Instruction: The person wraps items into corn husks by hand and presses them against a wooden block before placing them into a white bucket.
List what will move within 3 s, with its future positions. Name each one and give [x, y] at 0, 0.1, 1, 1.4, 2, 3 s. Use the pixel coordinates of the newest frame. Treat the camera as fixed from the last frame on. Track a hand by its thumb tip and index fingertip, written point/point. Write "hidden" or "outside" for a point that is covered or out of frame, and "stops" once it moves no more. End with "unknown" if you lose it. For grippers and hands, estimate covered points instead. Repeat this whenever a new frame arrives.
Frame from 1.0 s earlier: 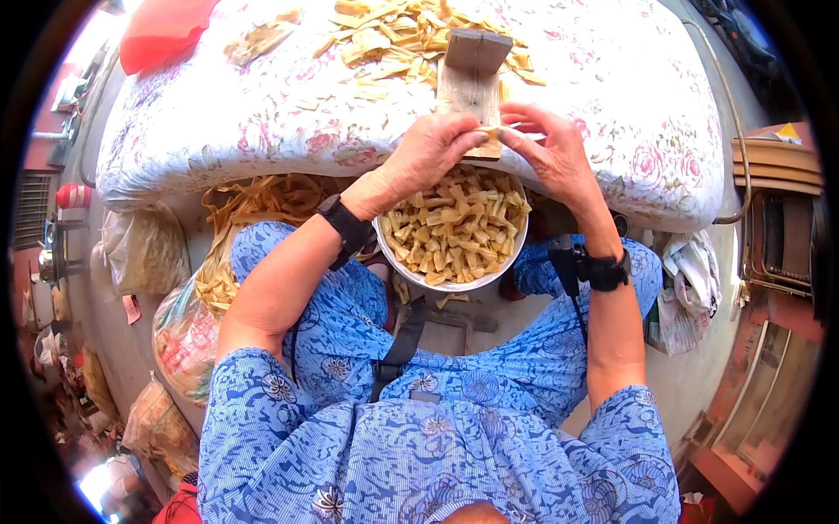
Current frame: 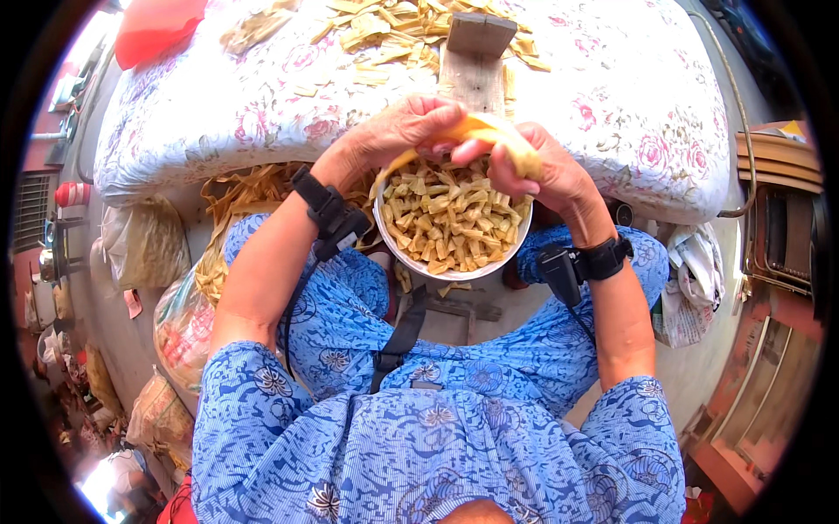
long yellow corn husk strip: [480, 128] [481, 129] [488, 131] [494, 114] [501, 117] [481, 121]
left hand: [464, 113]/[467, 135] [470, 122]/[479, 142] [483, 119]/[483, 124] [472, 112]/[473, 112] [476, 119]/[467, 148] [452, 126]/[441, 153]
right hand: [492, 149]/[467, 164] [491, 132]/[464, 140] [483, 135]/[483, 138] [526, 98]/[517, 94] [548, 91]/[541, 83] [489, 109]/[485, 109]

